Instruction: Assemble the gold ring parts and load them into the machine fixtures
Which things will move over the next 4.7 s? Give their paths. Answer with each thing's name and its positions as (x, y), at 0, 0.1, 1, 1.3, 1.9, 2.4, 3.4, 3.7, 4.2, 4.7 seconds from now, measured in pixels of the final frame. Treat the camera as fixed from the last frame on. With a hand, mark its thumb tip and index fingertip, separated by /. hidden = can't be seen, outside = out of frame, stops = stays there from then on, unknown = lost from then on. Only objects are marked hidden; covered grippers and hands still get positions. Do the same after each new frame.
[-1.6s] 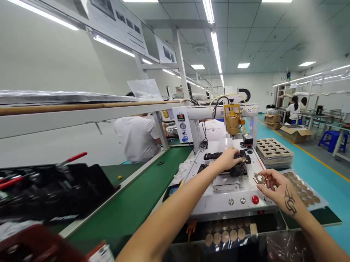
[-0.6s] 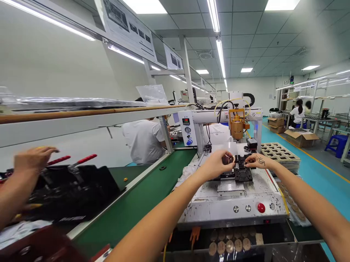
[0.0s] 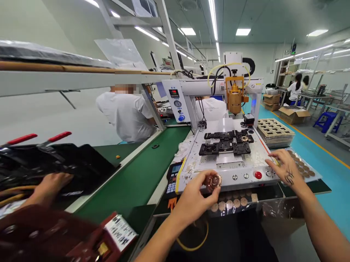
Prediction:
gold ring case: (213, 181) (222, 194) (239, 214) (242, 207) (220, 225) (219, 232) (219, 234) (219, 236) (203, 236) outside
round brown disc: hidden hidden hidden (258, 205) (235, 217) (229, 229) (219, 236) (218, 238) (201, 237) outside
left hand: (218, 187)/(218, 177) (226, 203)/(227, 192) (240, 224)/(243, 213) (244, 218)/(245, 205) (219, 223)/(224, 215) (217, 233)/(224, 219) (220, 239)/(226, 222) (221, 244)/(223, 221) (208, 242)/(210, 238) (176, 258)/(180, 250)
right hand: (265, 158)/(266, 156) (270, 169)/(276, 168) (251, 217)/(248, 221) (258, 206)/(255, 203) (238, 213)/(241, 217) (233, 222)/(240, 233) (226, 231)/(232, 240) (226, 236)/(223, 233) (208, 238)/(211, 234) (195, 253)/(178, 245)

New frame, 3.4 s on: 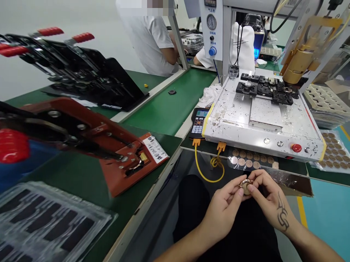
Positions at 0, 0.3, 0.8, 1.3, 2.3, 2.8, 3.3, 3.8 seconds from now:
gold ring case: (246, 186) (243, 186) (233, 181) (212, 187) (144, 160) (137, 160) (129, 167) (130, 168)
gold ring case: (135, 169) (135, 169) (135, 169) (135, 169) (135, 169) (107, 174) outside hidden
round brown disc: (247, 188) (244, 188) (232, 183) (202, 199) (107, 177) (109, 172) (101, 180) (62, 204)
left hand: (245, 190)/(249, 177) (242, 192)/(245, 174) (234, 188)/(234, 184) (207, 190)/(209, 185) (107, 180)/(108, 180) (108, 185)/(104, 181) unknown
right hand: (249, 185)/(253, 193) (246, 187)/(244, 184) (234, 184)/(234, 181) (219, 190)/(205, 179) (148, 166)/(144, 160) (134, 166)/(135, 161) (130, 175)/(122, 169) unknown

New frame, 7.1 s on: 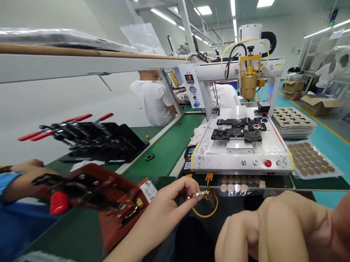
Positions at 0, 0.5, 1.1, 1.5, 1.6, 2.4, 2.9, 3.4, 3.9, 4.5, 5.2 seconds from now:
gold ring case: (257, 125) (257, 125) (257, 125) (257, 125) (257, 125) (259, 119) (232, 119) (217, 153) (238, 195) (239, 195) (232, 200)
gold ring case: (198, 194) (209, 185) (228, 182) (256, 161) (269, 154) (279, 126) (256, 124) (250, 121) stops
left hand: (200, 192)/(193, 200) (208, 183)/(205, 189) (223, 186)/(228, 187) (242, 159)/(248, 150) (244, 141)/(248, 135) (261, 121)/(257, 121) (235, 126)/(234, 122) (219, 158)/(220, 151) (239, 204)/(242, 194) (239, 205)/(242, 195) (237, 209)/(234, 193)

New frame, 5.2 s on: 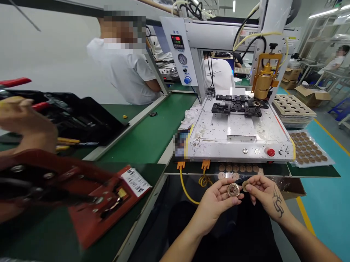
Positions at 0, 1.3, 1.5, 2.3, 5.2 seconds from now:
gold ring case: (234, 191) (230, 201) (231, 201) (222, 196) (76, 238)
round brown disc: (246, 186) (233, 201) (234, 201) (223, 195) outside
left hand: (240, 201)/(235, 183) (228, 202)/(234, 186) (230, 203)/(235, 187) (223, 202)/(221, 191) unknown
right hand: (246, 185)/(247, 185) (235, 197)/(240, 204) (235, 196)/(240, 204) (224, 196)/(227, 196) unknown

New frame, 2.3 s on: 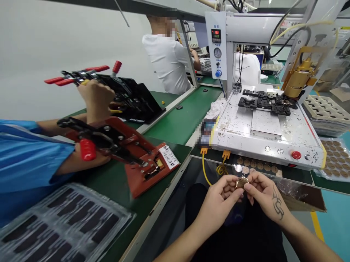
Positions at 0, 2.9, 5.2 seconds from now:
gold ring case: (242, 183) (133, 185) (133, 185)
round brown disc: (242, 183) (86, 203) hidden
red-handled toggle press lever: (87, 149) outside hidden
left hand: (243, 189)/(240, 180) outside unknown
right hand: (244, 184)/(246, 186) outside unknown

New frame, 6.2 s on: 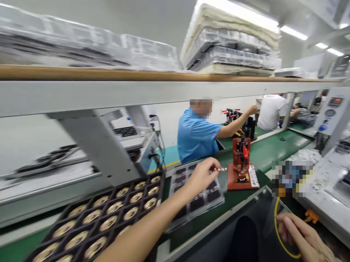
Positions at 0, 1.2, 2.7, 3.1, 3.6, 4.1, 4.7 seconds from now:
gold ring case: (221, 170) hidden outside stops
left hand: (217, 170)/(218, 171) outside outside outside outside outside outside

